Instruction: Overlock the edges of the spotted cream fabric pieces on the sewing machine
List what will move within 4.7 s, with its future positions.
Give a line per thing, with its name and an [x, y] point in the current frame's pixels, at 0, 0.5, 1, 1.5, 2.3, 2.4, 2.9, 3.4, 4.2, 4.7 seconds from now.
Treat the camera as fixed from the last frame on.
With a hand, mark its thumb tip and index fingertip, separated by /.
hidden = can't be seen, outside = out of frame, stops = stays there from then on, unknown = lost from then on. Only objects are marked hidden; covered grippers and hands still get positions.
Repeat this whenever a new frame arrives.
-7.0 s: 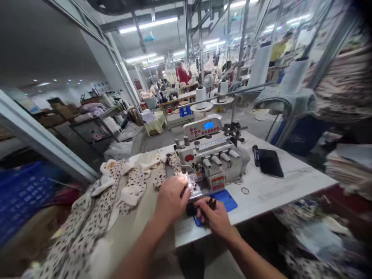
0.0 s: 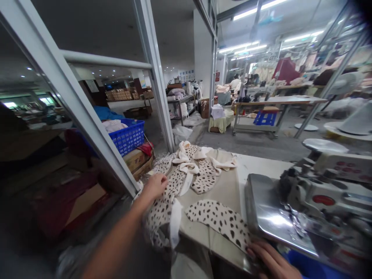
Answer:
black thread snips: hidden hidden hidden hidden hidden hidden [272, 236] [310, 263] [342, 274] [343, 272]
curved spotted cream fabric panel: [220, 219] [220, 219] [220, 219] [226, 221] [233, 226] [239, 231] [243, 235] [265, 251] [273, 254] [290, 243]
spotted cream fabric piece with white trim: [166, 198] [168, 191] [188, 188] [174, 192] [173, 193] [177, 191] [194, 201] [214, 206] [228, 208] [232, 214]
left hand: [169, 183]/[170, 185] [172, 175]/[173, 173] [182, 186]/[186, 173] [209, 219]/[210, 214] [184, 175]/[178, 175] [192, 183]/[187, 182] [256, 231]/[250, 226] [284, 238]/[282, 238] [304, 236]/[311, 246] [306, 254]/[323, 248]
right hand: [263, 264]/[249, 246] [262, 264]/[250, 251] [267, 272]/[246, 246] [257, 264]/[244, 252] [200, 219]/[196, 217] [205, 215]/[203, 215] [257, 228]/[252, 233] [292, 246]/[281, 246] [316, 249]/[305, 258] [318, 250]/[307, 260]

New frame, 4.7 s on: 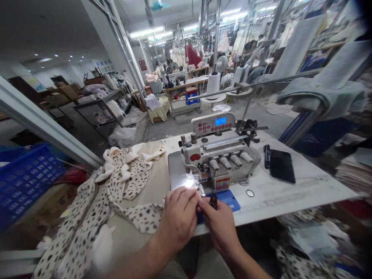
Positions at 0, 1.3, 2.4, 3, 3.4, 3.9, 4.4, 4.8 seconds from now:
curved spotted cream fabric panel: [196, 198] [196, 210] [197, 195] [198, 193] [197, 192] [198, 191] [190, 222] [186, 225]
spotted cream fabric piece with white trim: [139, 215] [140, 214] [141, 215] [143, 216] [145, 215] [144, 212] [135, 204] [134, 207]
left hand: [194, 207]/[201, 195] [195, 205]/[200, 198] [196, 205]/[199, 198] [195, 203]/[199, 192] [195, 203]/[200, 190] [197, 205]/[199, 199] [193, 194]/[189, 185] [181, 192]/[186, 188]
right hand: [200, 197]/[201, 207] [198, 202]/[199, 207] [210, 192]/[214, 202] [207, 188]/[212, 196] [210, 190]/[213, 199] [218, 198]/[211, 198] [215, 203]/[209, 200] [212, 207]/[210, 203]

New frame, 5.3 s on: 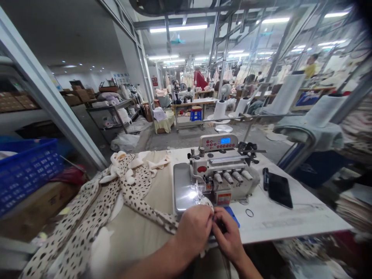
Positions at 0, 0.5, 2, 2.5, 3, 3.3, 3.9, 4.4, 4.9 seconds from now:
black thread snips: [218, 222] [218, 232] hidden hidden hidden [170, 211] [269, 211] [230, 226] [248, 218]
curved spotted cream fabric panel: [205, 242] [200, 236] [154, 242] [150, 245] [145, 247] [141, 250] [141, 250] [141, 250] [140, 243]
long spotted cream fabric strip: hidden hidden hidden [77, 197] [88, 186] [145, 192] [206, 201] [214, 225] [218, 237]
left hand: [206, 217]/[212, 222] [190, 220]/[195, 219] [119, 251]/[135, 238] [87, 200]/[86, 199] [88, 176]/[87, 167] [135, 198]/[132, 163] [161, 209]/[157, 184] [196, 266]/[206, 235] [188, 261]/[201, 251]
right hand: [213, 222]/[215, 226] [206, 228]/[210, 224] [187, 244]/[181, 240] unknown

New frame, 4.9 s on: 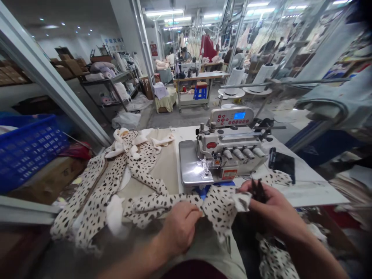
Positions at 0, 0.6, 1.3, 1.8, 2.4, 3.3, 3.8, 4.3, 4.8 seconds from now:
black thread snips: [257, 191] [209, 197] [193, 198] [199, 201] [201, 208] [208, 186] [208, 191] [206, 187] [212, 187]
curved spotted cream fabric panel: [150, 208] [138, 211] [129, 211] [128, 210] [141, 219] [155, 210] [159, 212] [158, 210] [168, 206]
spotted cream fabric piece with white trim: [148, 179] [146, 179] [139, 178] [139, 177] [135, 164] [141, 170] [143, 174] [143, 172] [149, 171]
long spotted cream fabric strip: [224, 205] [242, 198] [232, 198] [232, 198] [193, 194] [232, 186] [230, 188] [234, 187] [237, 184]
left hand: [194, 223]/[206, 216] [187, 196]/[184, 196] [181, 199]/[185, 200] [170, 189]/[169, 194] [136, 176]/[133, 178] [193, 187]/[191, 181] [197, 185]/[192, 185] [194, 183]/[190, 184] [197, 181]/[193, 178]
right hand: [241, 197]/[241, 191] [199, 199]/[200, 201] [183, 200]/[188, 206] [191, 199]/[190, 196] [196, 203]/[191, 202] [195, 186]/[197, 191] [195, 191]/[197, 191] [194, 187]/[198, 194] [198, 186]/[200, 185]

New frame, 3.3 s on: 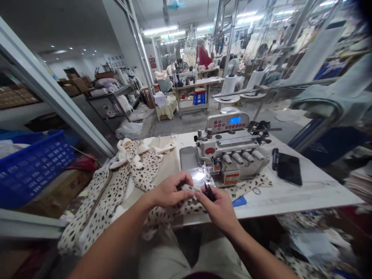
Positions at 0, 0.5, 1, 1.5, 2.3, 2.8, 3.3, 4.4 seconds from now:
black thread snips: [209, 192] [209, 198] [207, 193] [213, 193] [220, 192] hidden hidden hidden
curved spotted cream fabric panel: [157, 219] [161, 221] [160, 219] [168, 216] [158, 207] stops
spotted cream fabric piece with white trim: [142, 180] [144, 183] [145, 182] [150, 181] [160, 185] stops
long spotted cream fabric strip: [232, 191] [231, 193] [235, 192] [238, 189] [243, 187] [219, 195] [215, 196] [218, 196]
left hand: [194, 194]/[192, 188] [197, 192]/[193, 192] [195, 190]/[191, 191] [198, 188]/[194, 185] [209, 190]/[213, 188] [208, 190]/[212, 186] [209, 190]/[211, 187] [205, 194]/[209, 186]
right hand: [196, 193]/[198, 198] [196, 198]/[199, 198] [195, 194]/[199, 201] [199, 193]/[202, 192] [211, 187]/[211, 194] [224, 182]/[227, 193] [221, 183]/[225, 192] [228, 185]/[226, 194]

